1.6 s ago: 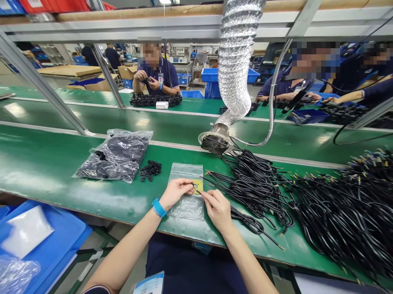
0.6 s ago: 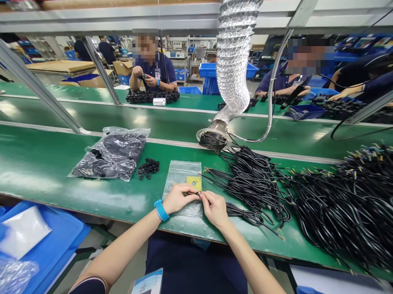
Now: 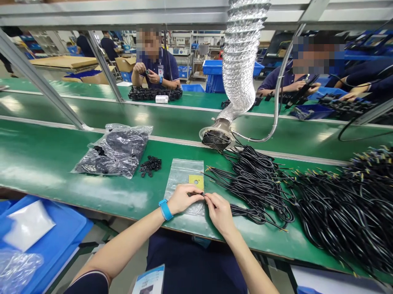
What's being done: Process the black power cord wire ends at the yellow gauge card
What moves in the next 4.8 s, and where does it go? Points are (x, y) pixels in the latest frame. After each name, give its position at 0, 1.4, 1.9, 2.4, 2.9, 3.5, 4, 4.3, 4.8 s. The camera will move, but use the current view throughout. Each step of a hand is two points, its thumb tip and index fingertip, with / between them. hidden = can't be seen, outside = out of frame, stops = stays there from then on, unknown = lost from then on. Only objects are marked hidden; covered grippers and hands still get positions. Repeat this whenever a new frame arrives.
black bundled power cord: hidden (237, 200) (236, 200) (243, 202) (246, 202) (247, 204) stops
small black strain relief clip: (201, 194) (198, 212) (198, 219) stops
small black strain relief clip: hidden hidden hidden hidden (200, 180) (200, 180) (202, 186) (205, 191) (206, 192)
left hand: (205, 195)/(204, 195) (198, 213)/(194, 207) (149, 172)/(147, 174) (150, 176)/(151, 177) (202, 178)/(204, 176) (201, 180)/(203, 178) (206, 189)/(203, 184) (209, 194)/(206, 192) (210, 194)/(209, 193)
right hand: (206, 197)/(200, 197) (203, 187)/(203, 187) (205, 188)/(203, 186) (207, 190)/(202, 189) (212, 188)/(207, 191) (211, 189)/(206, 189) (210, 191)/(205, 192) (210, 193)/(207, 201) (209, 192)/(205, 198)

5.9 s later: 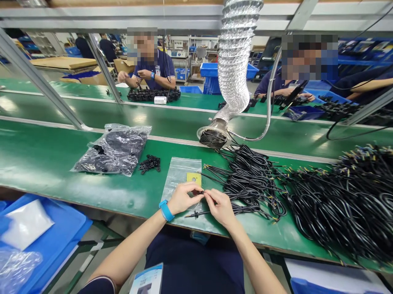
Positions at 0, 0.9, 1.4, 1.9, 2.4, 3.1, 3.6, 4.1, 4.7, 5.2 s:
black bundled power cord: (242, 201) (219, 204) (240, 205) stops
small black strain relief clip: (202, 192) hidden hidden (196, 209) stops
small black strain relief clip: hidden hidden hidden hidden (187, 167) (196, 175) (195, 176) (196, 176) stops
left hand: (203, 194)/(204, 193) (204, 218)/(203, 211) (205, 218)/(203, 209) (159, 169)/(161, 172) (188, 168)/(189, 164) (196, 174)/(197, 171) (197, 174)/(196, 171) (196, 177)/(198, 173) stops
right hand: (206, 193)/(201, 196) (211, 176)/(211, 180) (207, 183)/(204, 185) (200, 182)/(200, 183) (197, 178)/(192, 181) (200, 177)/(198, 175) (199, 179)/(196, 177) (199, 179)/(195, 181) (199, 179)/(194, 180) (203, 180)/(199, 183)

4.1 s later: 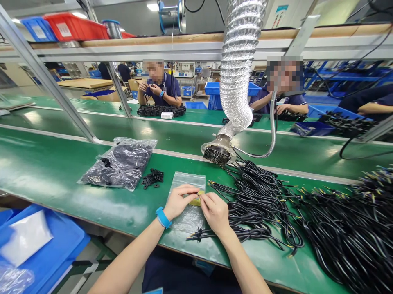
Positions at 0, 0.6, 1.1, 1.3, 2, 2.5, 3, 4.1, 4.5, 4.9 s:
black bundled power cord: (246, 217) (247, 218) (246, 220) (247, 220) (248, 220) (247, 219) (247, 220) (247, 220) (230, 221) (227, 221)
small black strain relief clip: (198, 194) (198, 194) (200, 196) (199, 197) (199, 201) (201, 202) (201, 201) (205, 202) (206, 211) hidden
left hand: (199, 195)/(201, 191) (200, 198)/(201, 191) (201, 197)/(199, 193) (200, 199)/(197, 185) (199, 200)/(202, 200) (201, 201)/(206, 200) (201, 200)/(202, 200) (205, 202)/(207, 201) (205, 214)/(214, 210) (210, 237)/(213, 230)
right hand: (202, 197)/(198, 199) (202, 197)/(197, 198) (206, 199)/(202, 201) (206, 199)/(203, 206) (205, 201)/(203, 209) (204, 200)/(202, 208) (206, 201)/(202, 205) (207, 201)/(204, 210) (214, 195)/(213, 193) (212, 188)/(209, 188)

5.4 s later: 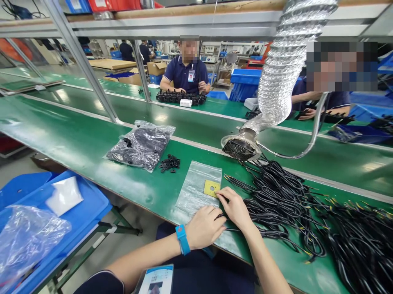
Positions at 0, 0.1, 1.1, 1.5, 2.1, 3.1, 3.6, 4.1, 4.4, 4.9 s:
black bundled power cord: (257, 212) (256, 212) (266, 213) (267, 213) (266, 213) (269, 214) (270, 214) (270, 215) stops
small black strain relief clip: hidden hidden hidden hidden hidden (216, 180) (224, 188) (225, 188) (225, 189) (222, 192)
left hand: (226, 227)/(225, 222) (225, 227)/(225, 222) (171, 169)/(175, 169) (170, 170)/(170, 170) (174, 170)/(172, 171) (216, 180)/(218, 179) (225, 188)/(228, 187) (226, 191)/(228, 188) (225, 190)/(228, 188) (224, 193)/(223, 192)
right hand: (218, 193)/(213, 195) (217, 193)/(213, 196) (227, 194)/(222, 194) (226, 192)/(224, 199) (228, 192)/(222, 193) (229, 192)/(223, 194) (230, 192)/(224, 193) (229, 192)/(223, 192) (228, 192)/(223, 188) (226, 195)/(219, 197)

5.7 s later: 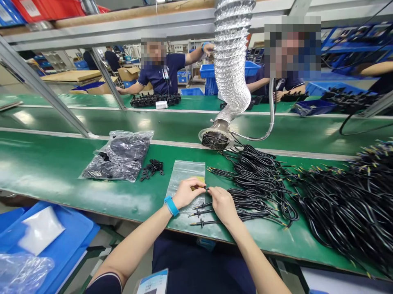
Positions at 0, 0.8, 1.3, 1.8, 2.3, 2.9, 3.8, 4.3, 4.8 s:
black bundled power cord: (247, 216) (247, 216) (247, 216) (247, 216) (270, 216) (250, 196) hidden hidden hidden
black bundled power cord: (245, 212) (245, 212) (245, 212) (245, 212) (269, 213) (249, 192) hidden hidden hidden
black bundled power cord: (245, 207) (245, 207) (245, 207) (245, 207) (266, 208) (247, 188) hidden hidden hidden
black bundled power cord: (246, 199) (248, 201) (247, 201) (249, 200) (263, 203) (245, 183) hidden hidden hidden
small black strain relief clip: (201, 223) (201, 223) (201, 223) (201, 223) (203, 224) (215, 187) hidden hidden hidden
small black strain relief clip: (198, 213) (198, 213) (198, 213) (198, 213) (198, 213) (216, 183) hidden hidden hidden
small black strain relief clip: (206, 188) (209, 191) (208, 192) (210, 195) (206, 196) (219, 174) hidden hidden hidden
left hand: (207, 188)/(206, 187) (209, 192)/(209, 191) (210, 194)/(209, 192) (209, 196)/(208, 195) (207, 191)/(205, 189) (195, 177)/(197, 181) unknown
right hand: (211, 189)/(206, 191) (213, 192)/(208, 188) (212, 194)/(207, 194) (211, 195)/(209, 197) (224, 226)/(228, 187) (244, 196)/(244, 176) (384, 183)/outside (281, 165)/(291, 149) (277, 183)/(280, 175)

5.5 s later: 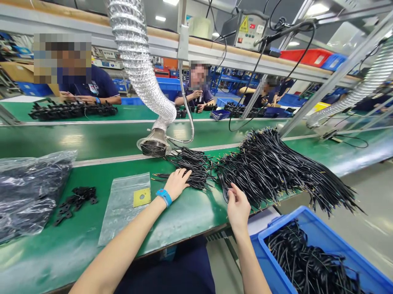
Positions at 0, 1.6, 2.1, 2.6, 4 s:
left hand: (188, 183)/(191, 171) (177, 211)/(181, 211) (147, 203)/(148, 204) (189, 197)/(186, 192) (91, 204)/(99, 200)
right hand: (231, 191)/(230, 183) (264, 188)/(259, 180) unknown

